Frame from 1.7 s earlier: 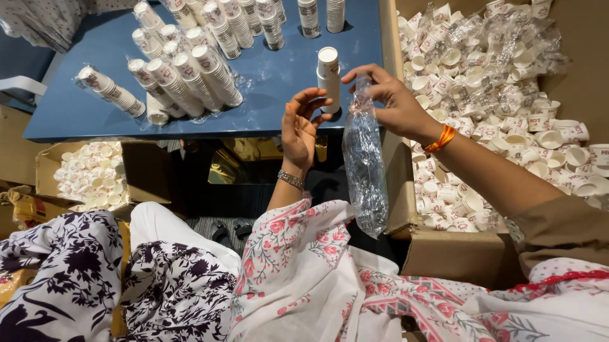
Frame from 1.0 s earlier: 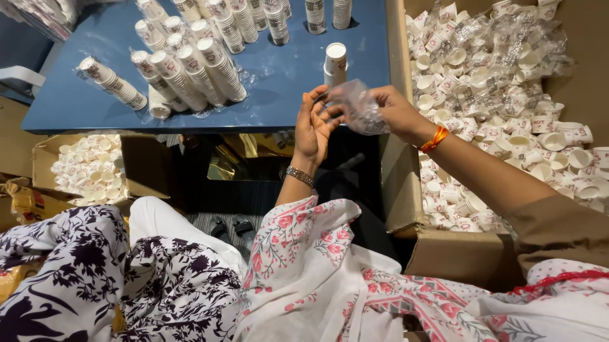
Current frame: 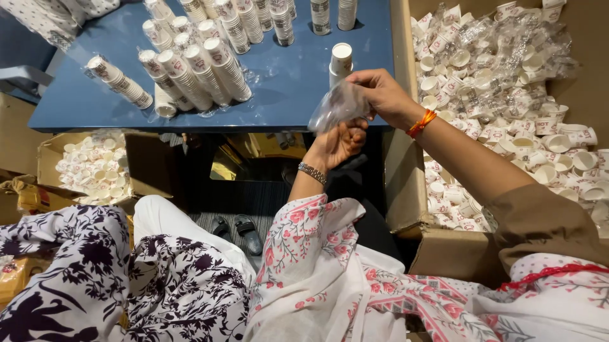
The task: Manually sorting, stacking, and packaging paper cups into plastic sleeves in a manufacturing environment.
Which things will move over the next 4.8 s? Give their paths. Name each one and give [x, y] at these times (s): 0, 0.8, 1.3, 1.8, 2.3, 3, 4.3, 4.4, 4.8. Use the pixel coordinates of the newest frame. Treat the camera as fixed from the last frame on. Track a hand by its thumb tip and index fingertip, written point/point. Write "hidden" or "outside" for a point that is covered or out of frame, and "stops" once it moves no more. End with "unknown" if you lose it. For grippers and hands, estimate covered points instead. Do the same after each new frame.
stack of white paper cups: [341, 66] [341, 66] [341, 66] [341, 66] [347, 75] [455, 124] [503, 131] [513, 126] [498, 125]
clear plastic sleeve: [338, 106] [356, 53] [356, 2] [318, 27] [342, 72] [441, 133] [495, 135] [506, 129] [494, 127]
left hand: [340, 105]/[364, 126] [329, 83]/[335, 88] [325, 62]/[322, 45] [327, 78]/[325, 62] [325, 107]/[323, 96] [387, 68]/[388, 68] [469, 84]/[475, 95] [470, 83]/[474, 84] [473, 127]/[481, 86]
right hand: [348, 85]/[341, 91] [353, 65]/[350, 72] [345, 35]/[348, 41] [354, 48]/[353, 52] [352, 99]/[350, 96] [415, 65]/[412, 64] [480, 79]/[480, 81] [486, 73]/[482, 76] [482, 83]/[472, 81]

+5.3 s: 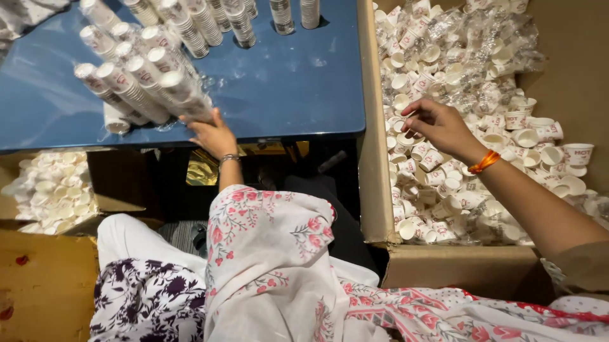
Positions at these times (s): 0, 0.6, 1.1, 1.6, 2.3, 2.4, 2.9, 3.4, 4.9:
stack of white paper cups: [187, 98] [188, 81] stops
clear plastic sleeve: [187, 98] [188, 81] stops
left hand: [215, 108]/[175, 116] [252, 102]/[204, 96] [474, 164]/[481, 143] [434, 126]/[434, 121] [431, 122]/[439, 107] [427, 129]/[453, 85] [421, 111]/[425, 94] [418, 113]/[420, 97] [487, 113]/[477, 83]
right hand: [409, 121]/[404, 115] [424, 88]/[420, 92] [396, 138]/[393, 146] [448, 86]/[443, 84] [420, 157]/[422, 151] [435, 114]/[434, 117] [409, 167]/[416, 162] [407, 212]/[394, 195] [487, 93]/[477, 94]

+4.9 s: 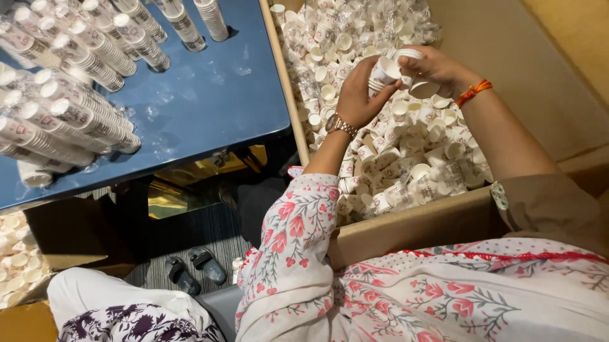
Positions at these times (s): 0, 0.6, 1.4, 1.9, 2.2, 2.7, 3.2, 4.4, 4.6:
stack of white paper cups: [381, 76] [375, 79] [374, 82] [371, 78] [377, 84] [360, 79] [358, 76] [370, 77] [369, 77]
handful of printed paper cups: [416, 72] [401, 76] [393, 77] [394, 73] [414, 63] [390, 56] hidden hidden hidden
left hand: [398, 83]/[381, 57] [390, 82]/[374, 53] [384, 92]/[371, 70] [384, 86]/[369, 45] [387, 93]/[378, 56] [378, 78]/[359, 56] [371, 76]/[354, 50] [383, 82]/[366, 58] [381, 82]/[365, 58]
right hand: [397, 63]/[391, 66] [379, 78]/[369, 59] [378, 75]/[365, 49] [379, 73]/[383, 80] [403, 31]/[394, 48] [380, 58]/[380, 47] [368, 63]/[362, 75] [360, 198]/[351, 188] [365, 206]/[356, 196]

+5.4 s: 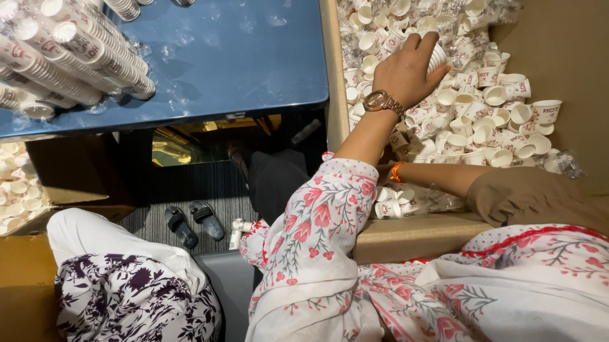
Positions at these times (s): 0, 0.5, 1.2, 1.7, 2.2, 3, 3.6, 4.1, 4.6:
stack of white paper cups: [434, 59] [439, 51] [448, 66] [440, 59] [441, 68] [430, 63] [447, 60] [452, 66] [444, 72]
handful of printed paper cups: hidden [466, 103] [527, 17] [489, 29] [472, 51] hidden hidden hidden hidden
left hand: [446, 68]/[434, 38] [457, 55]/[443, 22] [471, 73]/[457, 36] [462, 68]/[447, 36] [453, 81]/[457, 17] [444, 74]/[429, 18] [447, 76]/[444, 35] [452, 84]/[452, 42] [442, 91]/[442, 53]
right hand: [388, 187]/[384, 184] [445, 103]/[441, 84] [520, 4]/outside [473, 30]/[492, 1] [470, 55]/[467, 44] [443, 46]/[422, 41] [469, 121]/[462, 112] [437, 139]/[444, 117] [433, 93]/[426, 90]

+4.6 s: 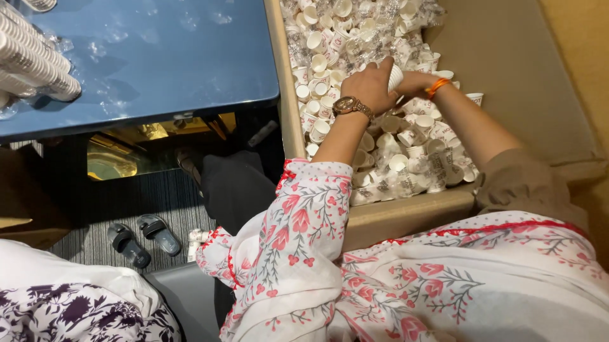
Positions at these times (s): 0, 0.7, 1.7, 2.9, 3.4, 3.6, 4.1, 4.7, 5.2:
stack of white paper cups: [393, 78] [395, 69] [384, 55] [404, 56] [405, 59] [399, 60] [404, 58] [397, 63] [399, 56]
left hand: [394, 95]/[389, 61] [388, 93]/[395, 39] [380, 78]/[377, 26] [404, 82]/[389, 27] [398, 83]/[396, 34] [398, 82]/[391, 33] [399, 84]/[396, 34] [398, 84]/[393, 34] [400, 74]/[389, 26]
right hand: [384, 96]/[377, 94] [412, 56]/[400, 53] [344, 145]/[331, 137] [420, 29]/[419, 11] [421, 25]/[414, 15] [437, 12]/[439, 9] [428, 22]/[423, 27] [409, 40]/[408, 40] [411, 36]/[408, 33]

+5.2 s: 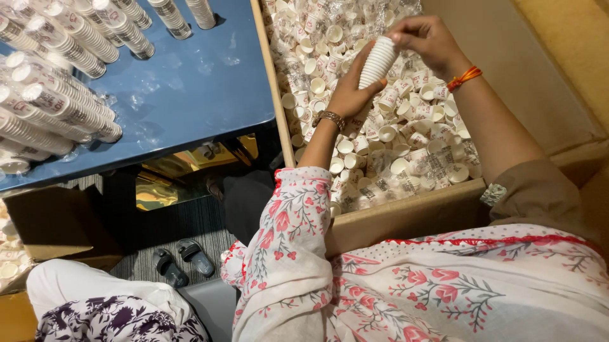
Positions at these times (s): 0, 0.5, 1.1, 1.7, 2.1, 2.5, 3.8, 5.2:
stack of white paper cups: [376, 66] [248, 73] [194, 88] [201, 94] stops
clear plastic sleeve: hidden hidden [377, 151] [353, 52] [369, 64] [314, 134] [248, 112] [200, 81]
left hand: [387, 82]/[372, 40] [263, 66]/[225, 21] [202, 115]/[220, 99] [297, 72]/[291, 72] [310, 88]/[311, 82] [266, 94]/[256, 92] [179, 99]/[187, 100] [202, 103]/[208, 115]
right hand: [391, 46]/[389, 44] [378, 119]/[376, 113] [370, 141]/[369, 142] [413, 6]/[409, 13] [420, 16]/[420, 22] [312, 99]/[293, 95] [209, 96]/[219, 94] [226, 70]/[238, 95]

